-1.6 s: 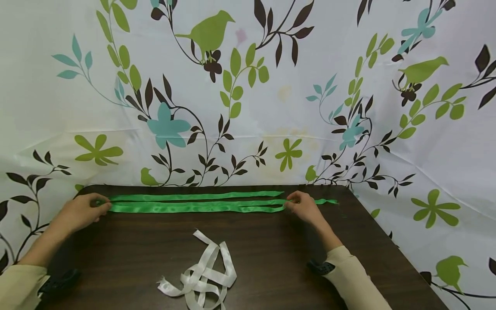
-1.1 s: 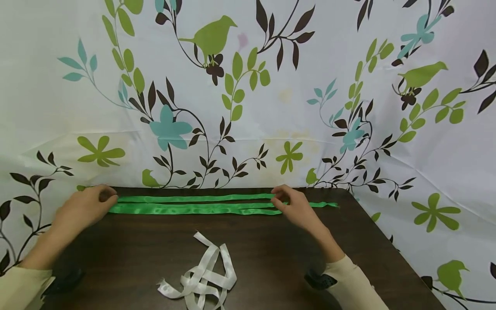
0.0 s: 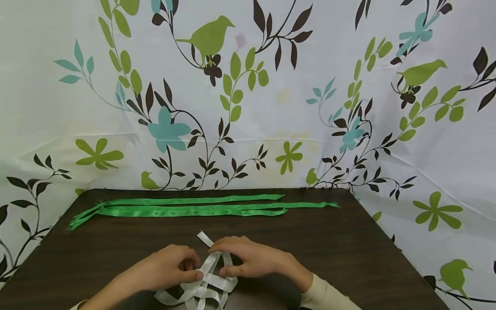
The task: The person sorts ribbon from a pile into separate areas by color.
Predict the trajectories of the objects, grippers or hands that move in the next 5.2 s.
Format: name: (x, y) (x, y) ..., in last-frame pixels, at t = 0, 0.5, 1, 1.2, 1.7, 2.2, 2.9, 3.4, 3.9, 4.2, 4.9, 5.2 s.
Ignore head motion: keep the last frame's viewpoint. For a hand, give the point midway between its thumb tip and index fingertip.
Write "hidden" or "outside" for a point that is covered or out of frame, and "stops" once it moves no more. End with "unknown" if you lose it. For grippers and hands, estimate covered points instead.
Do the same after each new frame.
white satin ribbon: (205, 271) (216, 277) (217, 278) (220, 275) (223, 272) (231, 263) (247, 259) (259, 258) (266, 245) (269, 243) (274, 235) (276, 239)
white satin ribbon: (229, 284) (235, 292) (242, 296) stops
left hand: (197, 277) (206, 292) (209, 295) (208, 292) (207, 299) (202, 280) (191, 286) (182, 273) (179, 262) (179, 256) (179, 239) (180, 233)
right hand: (211, 266) (216, 275) (219, 281) (220, 278) (226, 278) (237, 270) (262, 262) (290, 263) (312, 246) (330, 244) (363, 246) (377, 252)

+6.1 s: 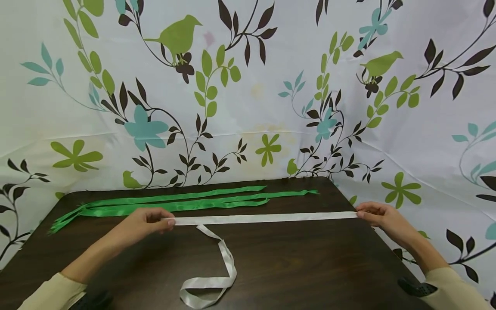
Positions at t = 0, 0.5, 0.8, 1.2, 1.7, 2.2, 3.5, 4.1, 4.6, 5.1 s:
white satin ribbon: (265, 218) (281, 210) (287, 219) (281, 217) (275, 218) (272, 218) (256, 213) stops
white satin ribbon: (228, 282) (228, 282) (228, 282) (228, 282) (228, 282) (228, 282) (225, 281) (223, 276) (218, 276) (219, 274)
left hand: (169, 224) (196, 220) (206, 222) (201, 224) (196, 227) unknown
right hand: (362, 214) (361, 200) (355, 204) (347, 207) (346, 209) (342, 199) (283, 218) (224, 247) (206, 268) (207, 268)

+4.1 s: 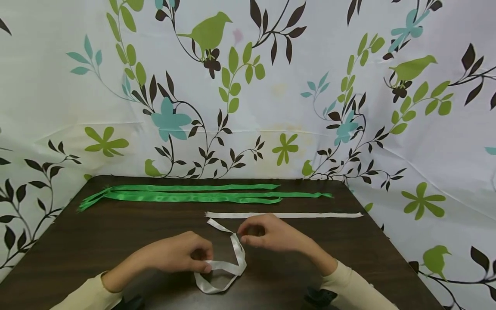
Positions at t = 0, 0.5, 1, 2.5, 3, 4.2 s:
white satin ribbon: (234, 270) (230, 269) (230, 267) (238, 211) (244, 205) (259, 207)
left hand: (205, 273) (207, 266) (209, 262) (192, 232) (185, 220) (178, 212)
right hand: (239, 241) (220, 260) (222, 260) (279, 216) (299, 208) (329, 201)

